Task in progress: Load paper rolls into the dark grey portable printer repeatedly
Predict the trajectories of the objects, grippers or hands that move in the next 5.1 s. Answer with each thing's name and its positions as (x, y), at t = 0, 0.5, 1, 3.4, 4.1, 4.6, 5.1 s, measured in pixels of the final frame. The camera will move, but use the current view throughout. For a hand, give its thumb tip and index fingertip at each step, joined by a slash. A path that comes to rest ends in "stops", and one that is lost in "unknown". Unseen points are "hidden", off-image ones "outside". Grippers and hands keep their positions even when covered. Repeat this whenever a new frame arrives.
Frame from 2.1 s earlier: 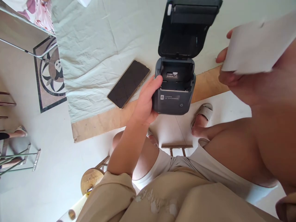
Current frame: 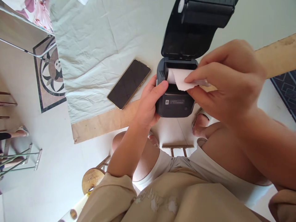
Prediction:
thick white paper roll with narrow core: (213, 64) (213, 64) (213, 64) (213, 64) (210, 68) (219, 57) (207, 60)
thin white paper roll with wide black core: (179, 78) (182, 92) hidden (271, 28) (253, 46) stops
left hand: (168, 75)/(171, 78) (183, 93)/(171, 71) (179, 84)/(171, 75) (162, 77)/(168, 81) (167, 78)/(173, 78) (168, 77)/(172, 77) (174, 78)/(174, 73)

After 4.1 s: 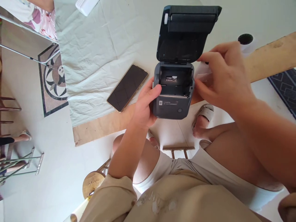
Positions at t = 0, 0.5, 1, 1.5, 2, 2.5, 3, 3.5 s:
dark grey portable printer: (174, 85) (174, 86) (175, 86) (174, 86) (177, 86) (179, 89) stops
thick white paper roll with narrow core: (203, 71) (212, 61) (198, 65) (178, 89) (180, 94) hidden hidden hidden
left hand: (162, 82)/(168, 82) (163, 81)/(167, 80) (168, 82)/(169, 77) (169, 84)/(169, 79) (178, 98)/(167, 75) (178, 95)/(167, 75) (173, 94)/(168, 78) (172, 94)/(171, 76)
right hand: (194, 82)/(197, 59) (203, 77)/(216, 41) (188, 87)/(193, 59) (185, 94)/(184, 98) (220, 66)/(232, 27) (181, 92)/(181, 68) (176, 94)/(178, 71) (181, 108)/(181, 68)

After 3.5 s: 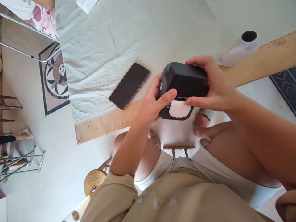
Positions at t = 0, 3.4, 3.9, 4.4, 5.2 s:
right hand: (182, 105)/(183, 65) (182, 95)/(183, 63) (182, 95)/(183, 63) (182, 96)/(183, 63) (185, 104)/(185, 64)

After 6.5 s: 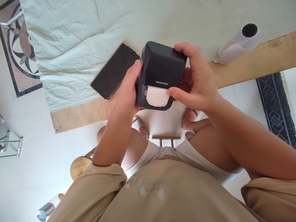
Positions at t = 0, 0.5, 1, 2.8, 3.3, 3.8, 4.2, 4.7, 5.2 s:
thin white paper roll with wide black core: (240, 43) (240, 43) (240, 43) (240, 43) (250, 28) (184, 58) (160, 75) (161, 84) hidden
left hand: (133, 44)/(158, 63) (144, 49)/(169, 52) unknown
right hand: (166, 93)/(169, 50) (184, 75)/(192, 44) (188, 37)/(179, 28) (223, 49)/outside (228, 43)/outside (177, 78)/(177, 57) (170, 79)/(169, 84) unknown

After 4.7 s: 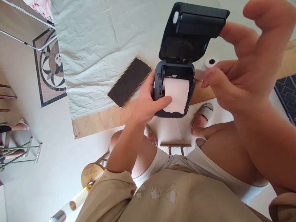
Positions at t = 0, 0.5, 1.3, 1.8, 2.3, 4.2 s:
thin white paper roll with wide black core: (176, 91) hidden hidden hidden (177, 87) (252, 42)
left hand: (173, 97)/(166, 74) (170, 86)/(166, 73) (161, 73)/(172, 72) (156, 72)/(165, 77) (162, 75)/(168, 73) (161, 70)/(165, 76)
right hand: (210, 70)/(236, 7) (184, 97)/(183, 77) (183, 94)/(183, 74) (186, 96)/(185, 80) (215, 71)/(211, 73) (240, 62)/(259, 10)

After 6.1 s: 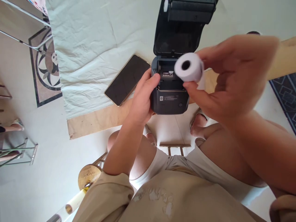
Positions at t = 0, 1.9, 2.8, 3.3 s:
dark grey portable printer: (171, 81) (181, 86) (178, 85) (183, 86)
right hand: (184, 85)/(192, 62) (219, 57)/(223, 24) (186, 94)/(193, 49) (188, 100)/(185, 61)

